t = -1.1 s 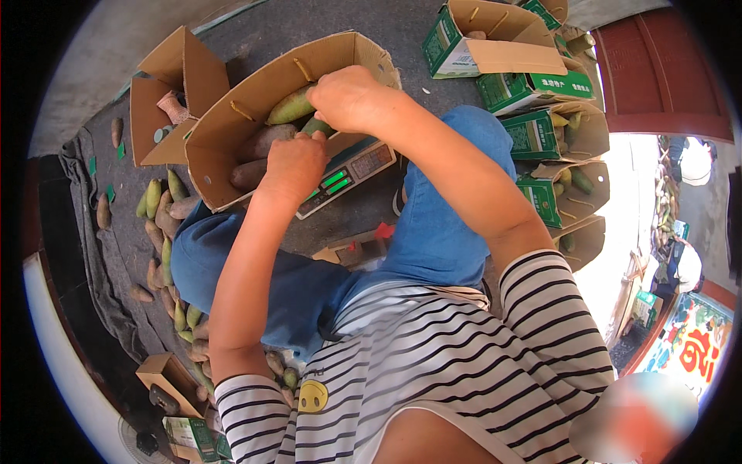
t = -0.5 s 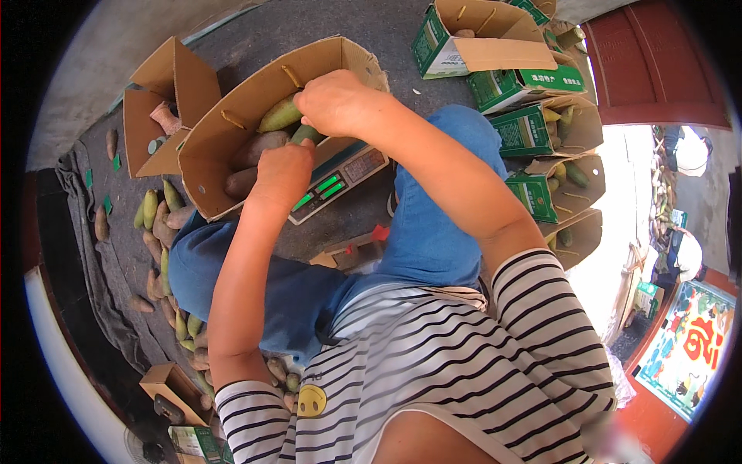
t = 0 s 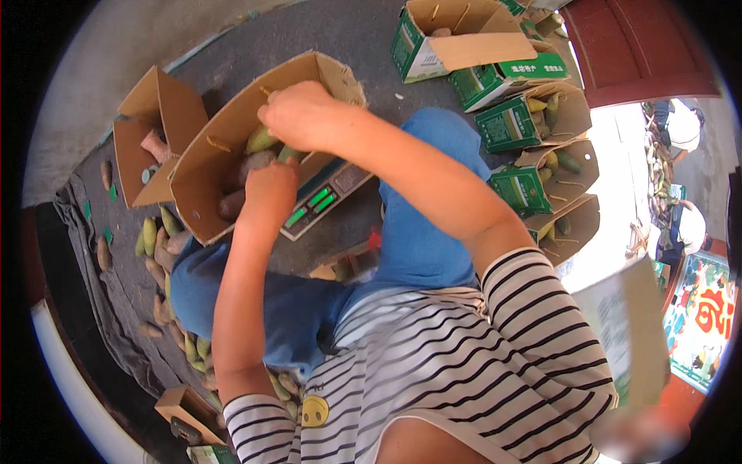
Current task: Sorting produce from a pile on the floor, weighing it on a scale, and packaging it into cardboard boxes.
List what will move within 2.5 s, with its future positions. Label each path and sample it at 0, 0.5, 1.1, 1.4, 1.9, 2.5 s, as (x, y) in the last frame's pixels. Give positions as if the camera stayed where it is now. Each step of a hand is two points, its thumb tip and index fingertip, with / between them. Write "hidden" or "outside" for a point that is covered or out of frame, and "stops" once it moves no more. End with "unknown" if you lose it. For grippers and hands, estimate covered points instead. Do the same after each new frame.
green and white printed cardboard box: (626, 331) (615, 134) (561, 80) outside (191, 67) (194, 79)
left hand: (292, 178)/(286, 171) (296, 184)/(288, 172) (298, 181)/(295, 174) (302, 184)/(299, 170) (313, 186)/(304, 163) (319, 182)/(312, 163)
right hand: (275, 132)/(279, 120) (546, 52)/(566, 27) (609, 99)/(604, 90) outside (216, 39)/(223, 32) (227, 101)/(219, 96)

